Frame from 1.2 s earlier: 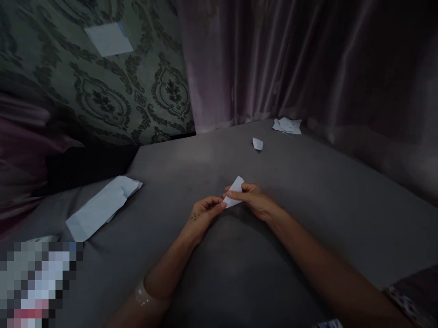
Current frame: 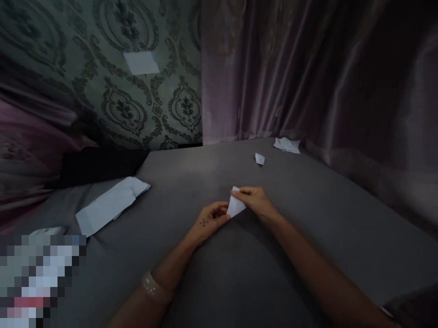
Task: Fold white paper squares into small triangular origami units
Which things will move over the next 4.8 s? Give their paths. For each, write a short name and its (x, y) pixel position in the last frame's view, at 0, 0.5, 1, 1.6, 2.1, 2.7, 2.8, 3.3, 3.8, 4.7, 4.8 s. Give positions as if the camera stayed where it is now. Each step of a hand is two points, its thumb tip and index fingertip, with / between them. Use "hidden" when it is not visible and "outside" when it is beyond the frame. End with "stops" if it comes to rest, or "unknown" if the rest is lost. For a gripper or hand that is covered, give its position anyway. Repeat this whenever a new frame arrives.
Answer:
small white folded paper: (235, 204) (221, 212) (221, 206) (220, 202) (221, 201) (222, 205) (223, 207) (224, 213) (222, 214) (223, 218) (223, 219)
left hand: (232, 215)/(231, 205) (219, 198)/(218, 199) (218, 199)/(219, 197) (218, 198)/(219, 195) (218, 198)/(219, 195) (221, 200)/(223, 196) (221, 200)/(223, 196) (222, 200)/(224, 199) (222, 199)/(222, 197) (221, 200)/(221, 202) (220, 200)/(221, 203)
right hand: (231, 192)/(231, 196) (223, 201)/(226, 196) (226, 202)/(225, 202) (226, 204)/(216, 196) (226, 205)/(216, 194) (226, 200)/(220, 199) (226, 199)/(221, 200) (226, 201)/(224, 205) (222, 203)/(221, 197) stops

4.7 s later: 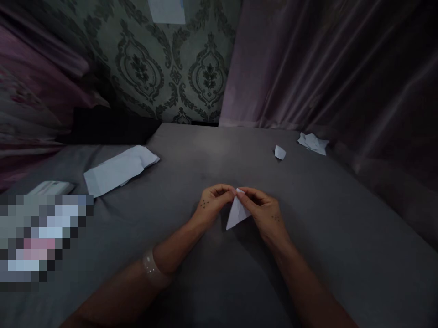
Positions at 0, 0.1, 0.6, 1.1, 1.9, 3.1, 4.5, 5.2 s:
small white folded paper: (237, 211) (236, 212) (232, 213) (230, 209) (236, 208) (237, 216) (242, 203) (234, 191)
left hand: (237, 191)/(236, 194) (237, 191)/(236, 194) (234, 191)/(233, 193) (234, 188)/(235, 189) (238, 190)/(236, 190) (239, 193)/(236, 195) (247, 205)/(243, 206) (231, 198)/(231, 190)
right hand: (238, 193)/(238, 190) (238, 193)/(237, 190) (239, 197)/(231, 189) (240, 206)/(230, 185) (246, 189)/(236, 190) (237, 196)/(236, 199) (244, 190)/(242, 193) (241, 198)/(234, 193)

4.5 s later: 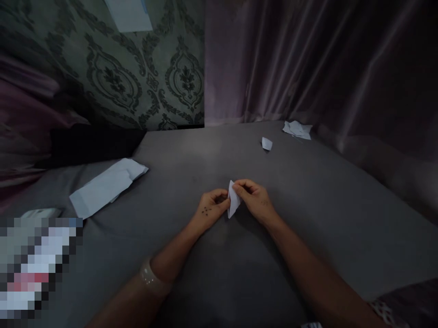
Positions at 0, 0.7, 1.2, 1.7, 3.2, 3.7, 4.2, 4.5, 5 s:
small white folded paper: (233, 199) (225, 188) (222, 192) (225, 191) (226, 198) (226, 193) (228, 194) (226, 196) (223, 195)
left hand: (238, 200)/(236, 201) (222, 195)/(222, 188) (220, 191)/(219, 177) (218, 194)/(229, 187) (230, 193)/(228, 195) (227, 190)/(224, 192) (225, 188)/(217, 200) (226, 187)/(224, 197) (221, 182)/(218, 196)
right hand: (234, 185)/(233, 188) (232, 194)/(225, 190) (233, 195)/(226, 190) (234, 194)/(230, 186) (228, 194)/(229, 197) (223, 200)/(222, 200) (226, 199)/(227, 200) (224, 202)/(227, 204) (219, 204)/(222, 208)

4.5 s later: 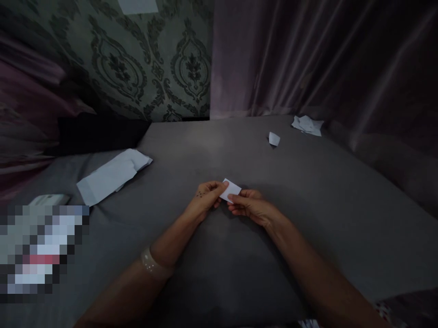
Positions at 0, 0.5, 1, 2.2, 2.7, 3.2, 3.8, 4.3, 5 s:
small white folded paper: (230, 190) (227, 190) (222, 192) stops
left hand: (230, 182)/(227, 191) (226, 177)/(221, 190) (223, 181)/(220, 189) (214, 200)/(216, 199) (214, 194)/(215, 197) (214, 188)/(213, 195) (216, 188)/(211, 193) (216, 187)/(210, 193) (216, 186)/(211, 189)
right hand: (227, 196)/(230, 199) (222, 199)/(225, 202) (225, 188)/(228, 189) (228, 204)/(218, 197) (223, 194)/(221, 197) (226, 188)/(227, 194) (224, 187)/(229, 193) stops

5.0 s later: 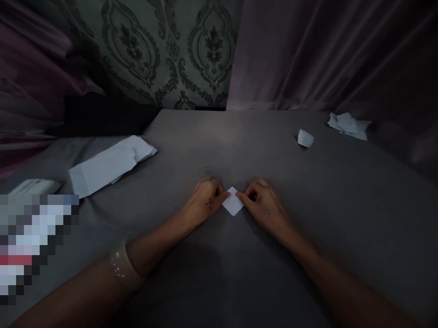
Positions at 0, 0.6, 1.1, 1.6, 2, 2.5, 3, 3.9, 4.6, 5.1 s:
small white folded paper: (233, 201) (234, 204) (227, 202) (229, 201) (228, 202) (230, 203) (231, 197) (232, 190) (230, 198) (229, 197)
left hand: (228, 193)/(222, 195) (230, 205)/(239, 203) (210, 199)/(225, 200) (214, 214)/(216, 215) (219, 203)/(221, 206) (224, 200)/(222, 201) (233, 195)/(231, 188) (232, 195)/(230, 193) (227, 208)/(224, 207) (222, 197)/(221, 204)
right hand: (240, 193)/(246, 200) (247, 205)/(233, 202) (232, 212)/(226, 196) (233, 211)/(227, 195) (233, 200)/(233, 206) (233, 197)/(226, 188) (237, 193)/(241, 189) (235, 194)/(236, 184) (240, 206)/(236, 206) (238, 197)/(236, 203)

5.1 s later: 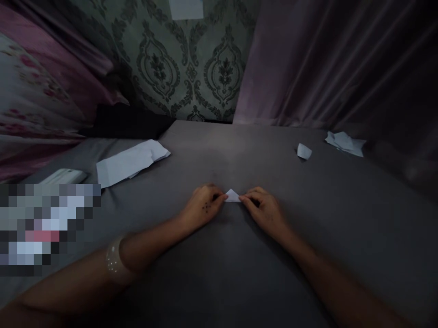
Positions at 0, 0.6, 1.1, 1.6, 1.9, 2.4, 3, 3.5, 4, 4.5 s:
left hand: (227, 195)/(226, 203) (227, 195)/(221, 200) (227, 194)/(221, 200) (226, 194)/(220, 199) (227, 193)/(227, 193) (228, 199)/(236, 201) (229, 200)/(236, 200) (228, 200)/(237, 201) (227, 196)/(234, 198) (204, 206)/(221, 198)
right hand: (241, 197)/(239, 203) (239, 194)/(243, 203) (237, 194)/(242, 202) (237, 194)/(242, 201) (236, 194)/(241, 200) (253, 204)/(241, 200) (253, 211)/(237, 200) (251, 209)/(241, 205) (240, 209)/(227, 199) (232, 211)/(227, 199)

